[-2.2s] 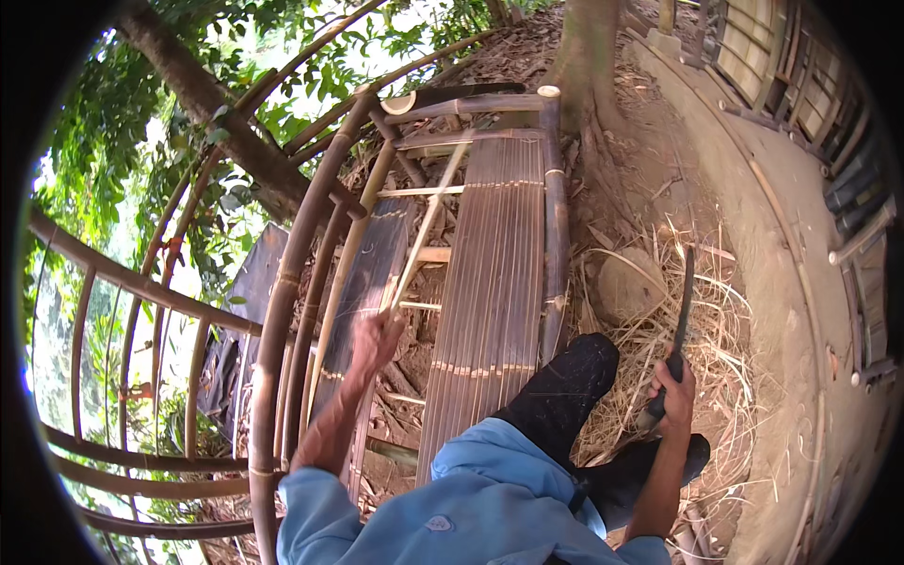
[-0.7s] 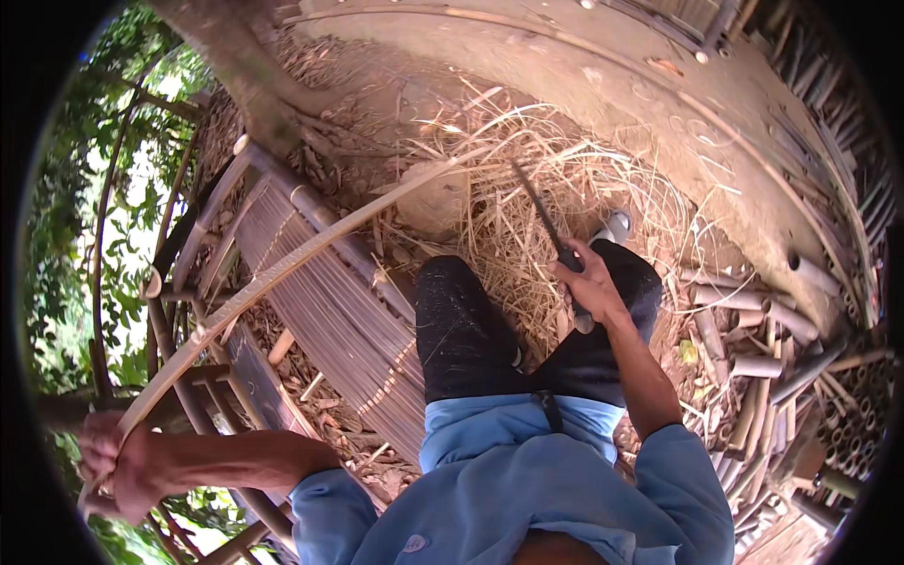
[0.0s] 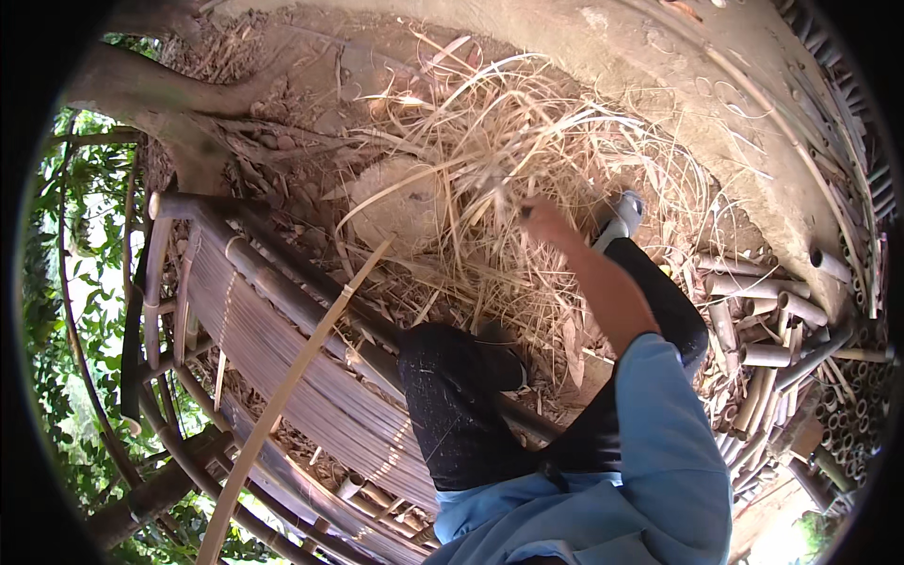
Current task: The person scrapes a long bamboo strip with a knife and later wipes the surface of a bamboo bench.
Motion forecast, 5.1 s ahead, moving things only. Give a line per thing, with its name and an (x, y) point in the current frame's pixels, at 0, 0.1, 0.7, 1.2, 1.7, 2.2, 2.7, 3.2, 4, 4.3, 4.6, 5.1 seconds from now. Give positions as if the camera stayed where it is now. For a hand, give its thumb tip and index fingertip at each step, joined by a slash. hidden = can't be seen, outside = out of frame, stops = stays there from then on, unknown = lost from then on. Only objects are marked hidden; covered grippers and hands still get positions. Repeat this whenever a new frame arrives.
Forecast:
long bamboo strip: (275, 403) (281, 373) (311, 363) (333, 326) (212, 477) outside outside outside (379, 439) (348, 300) (267, 416) (288, 435)
long knife with black handle: (508, 199) (541, 177) (553, 184) (664, 177) (602, 208) (498, 441) (406, 455) (370, 545) (488, 201) (488, 199) (440, 246) (344, 320)
left hand: (186, 531)/(201, 493) (185, 498)/(203, 460) (171, 491)/(195, 441) (146, 447)/(184, 390) unknown
right hand: (522, 222)/(520, 205) (550, 200)/(549, 184) (566, 200)/(565, 186) (665, 190)/(667, 185) (607, 270)/(617, 239) (514, 474)/(539, 438) (479, 479)/(501, 456) (473, 511)/(480, 502) (487, 235)/(498, 226) (497, 224)/(509, 210) (487, 279)/(499, 266) (417, 342)/(427, 317)

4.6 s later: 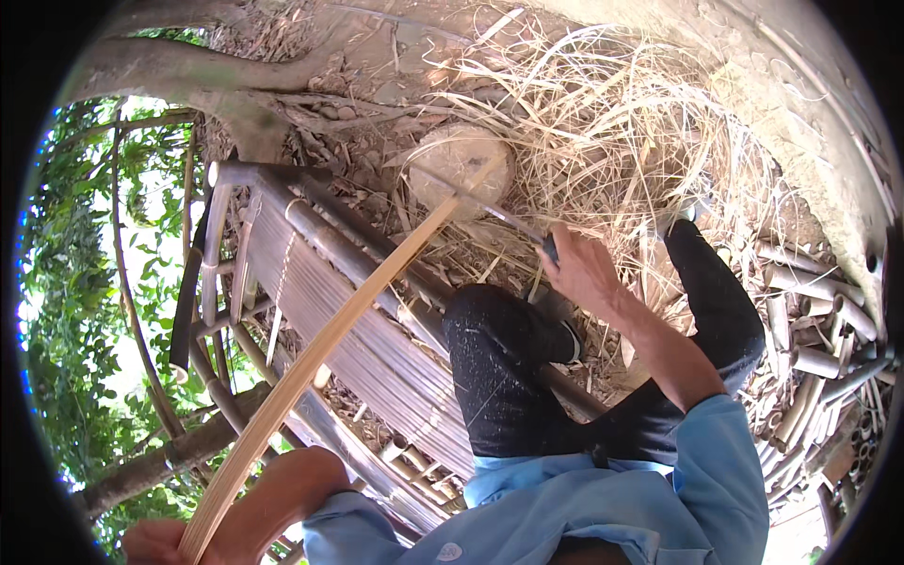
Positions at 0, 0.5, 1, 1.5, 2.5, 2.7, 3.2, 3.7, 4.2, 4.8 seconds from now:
long bamboo strip: (308, 363) (327, 383) (354, 347) (365, 332) (267, 438) (301, 492) (312, 476) (320, 411) (339, 362) (342, 349)
long knife with black handle: (497, 212) (396, 278) (456, 205) (460, 218) (432, 231) (323, 397) (349, 352) (397, 312) (434, 217) (432, 221)
right hand: (543, 247)/(557, 235) (468, 304)/(480, 279) (494, 244)/(507, 235) (499, 223)/(507, 215) (482, 304)/(494, 277) (444, 439)/(440, 415) (437, 409)/(440, 395) (456, 324)/(460, 305) (471, 267)/(482, 259) (472, 266)/(483, 262)

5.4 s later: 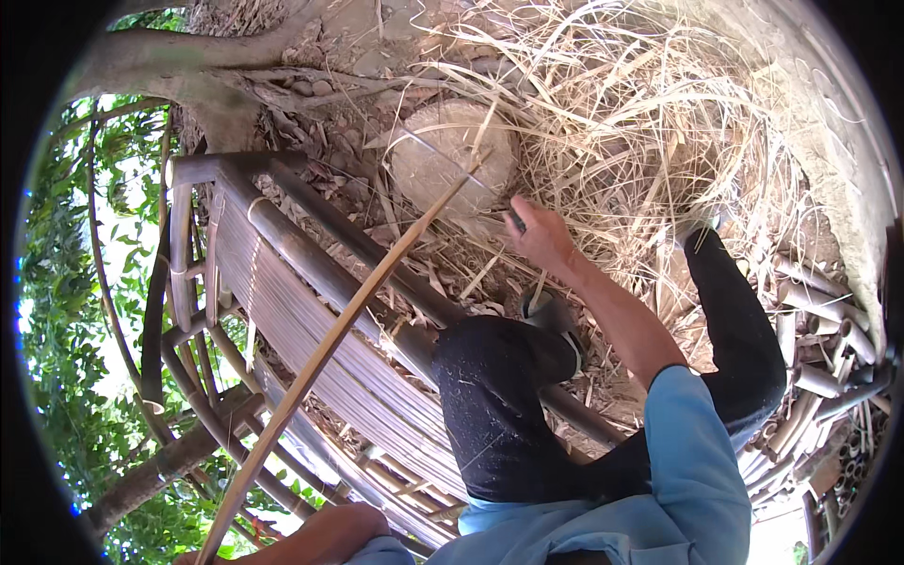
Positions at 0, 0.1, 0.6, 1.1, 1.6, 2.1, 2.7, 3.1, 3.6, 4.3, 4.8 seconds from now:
long bamboo strip: (311, 370) (312, 368) (237, 516) outside (291, 530) (303, 431) (298, 408) (306, 388) (241, 459) (270, 496) (272, 401)
long knife with black handle: (477, 182) (510, 184) (454, 224) (293, 446) (367, 295) (428, 238) (372, 314) (492, 199) (486, 224) (320, 397) (396, 243)
right hand: (503, 220)/(507, 213) (521, 212)/(526, 204) (492, 296)/(510, 280) (416, 500)/(418, 484) (457, 367)/(456, 345) (465, 282)/(477, 272) (460, 316)/(463, 304) (523, 237)/(524, 225) (503, 273)/(512, 255) (432, 384)/(439, 372) (463, 289)/(470, 284)

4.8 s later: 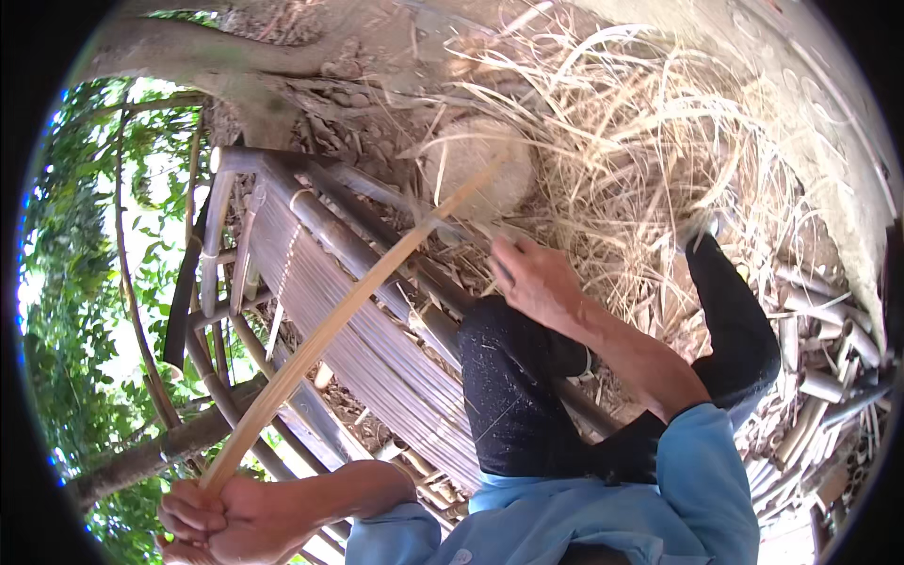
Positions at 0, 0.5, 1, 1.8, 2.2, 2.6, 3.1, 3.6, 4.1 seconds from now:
long bamboo strip: (319, 339) (328, 322) (285, 376) (295, 402) (317, 350) (190, 212) hidden (256, 33) (664, 194)
long knife with black handle: (441, 223) (522, 191) (534, 199) (415, 290) (503, 211) (575, 201) (756, 180) (621, 361) (554, 393)
left hand: (165, 543)/(191, 547) (156, 550)/(168, 536) outside/(158, 547) outside outside (275, 151)/(200, 150) (104, 233)/(104, 155) (450, 427)/(442, 393) (502, 460)/(503, 436)
right hand: (495, 267)/(502, 263) (555, 236)/(551, 219) (553, 239)/(559, 215) (489, 313)/(484, 293) (541, 251)/(544, 237) (582, 233)/(593, 220) (737, 263)/(744, 271) (636, 455)/(679, 384) (575, 459)/(658, 397)

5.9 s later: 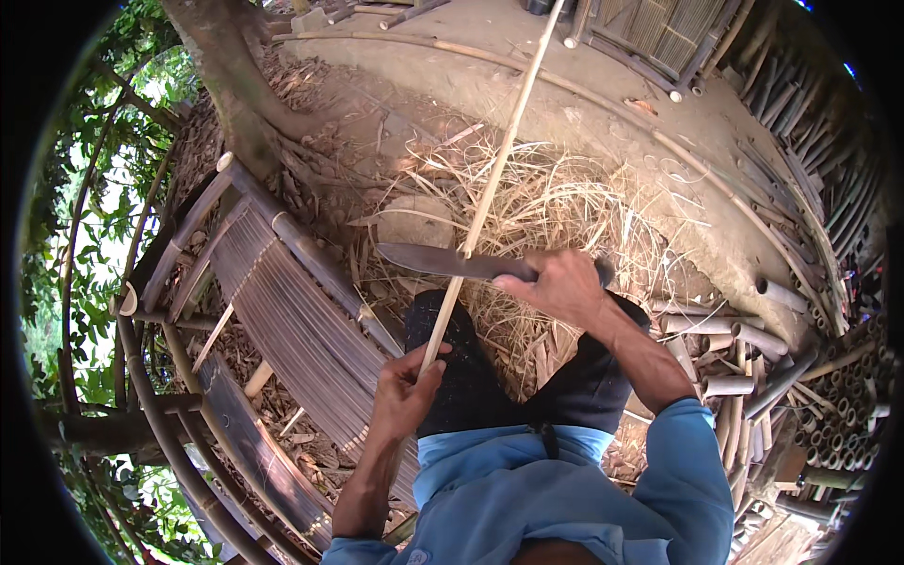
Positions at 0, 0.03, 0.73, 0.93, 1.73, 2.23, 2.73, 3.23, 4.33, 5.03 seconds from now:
long bamboo strip: (494, 177) (492, 175) (497, 239) (482, 221) (482, 228) (434, 231) (451, 229) (461, 261) (406, 341) (310, 380)
long knife with black handle: (480, 267) (476, 274) (603, 100) (575, 140) (517, 165) (481, 207) (451, 312) (489, 215) (532, 193) (400, 304)
left hand: (441, 367)/(448, 352) (437, 369)/(444, 355) (385, 490)/(379, 509) (408, 421)/(415, 422) (425, 443)/(420, 418) (408, 384)/(409, 368) (430, 369)/(430, 347) (409, 437)/(409, 405) (336, 453)/(338, 429) unknown
right hand: (496, 295)/(533, 282) (492, 302)/(529, 289) (618, 112)/(626, 153) (578, 154)/(584, 172) (529, 202)/(551, 225) (501, 230)/(528, 244) (466, 330)/(491, 310) (501, 231)/(522, 249) (510, 195)/(505, 213) (425, 365)/(429, 354)

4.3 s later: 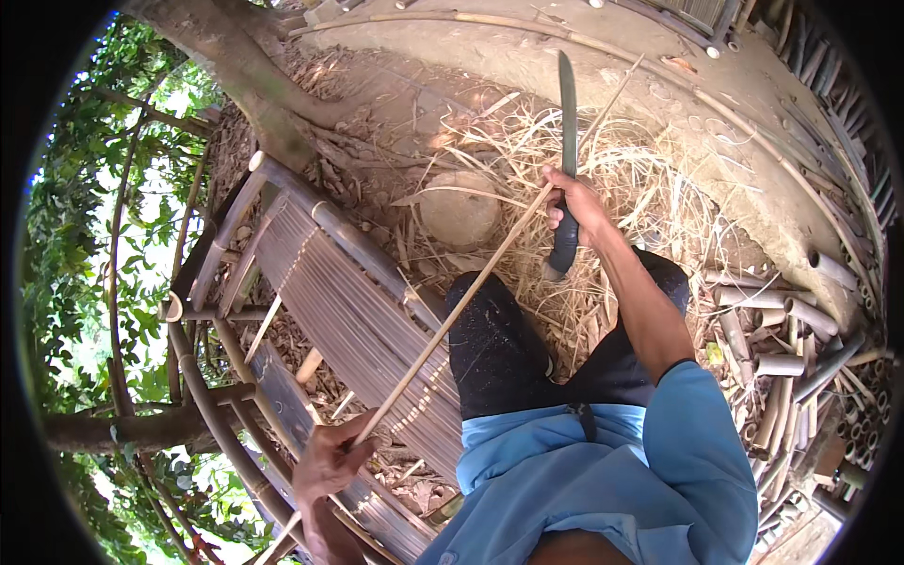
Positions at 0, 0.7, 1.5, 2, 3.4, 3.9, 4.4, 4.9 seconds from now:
long bamboo strip: (445, 328) (346, 375) (402, 374) (415, 376) (428, 351) (431, 343) (413, 345) (446, 362)
long knife with black handle: (569, 162) (434, 291) (476, 296) (464, 317) (463, 294) (461, 278) (515, 236) (408, 414)
left hand: (377, 441)/(380, 417) outside (297, 505)/(333, 458) (317, 524)/(362, 487) (334, 504)/(365, 464) (316, 517)/(358, 479) (310, 519)/(318, 482) (373, 561)/(387, 491)
right hand: (546, 167)/(543, 186) (462, 354)/(468, 340) (528, 358)/(525, 319) (488, 363)/(495, 349) (501, 331)/(509, 323) (510, 306)/(514, 302) (536, 267)/(540, 254) (504, 400)/(506, 391)

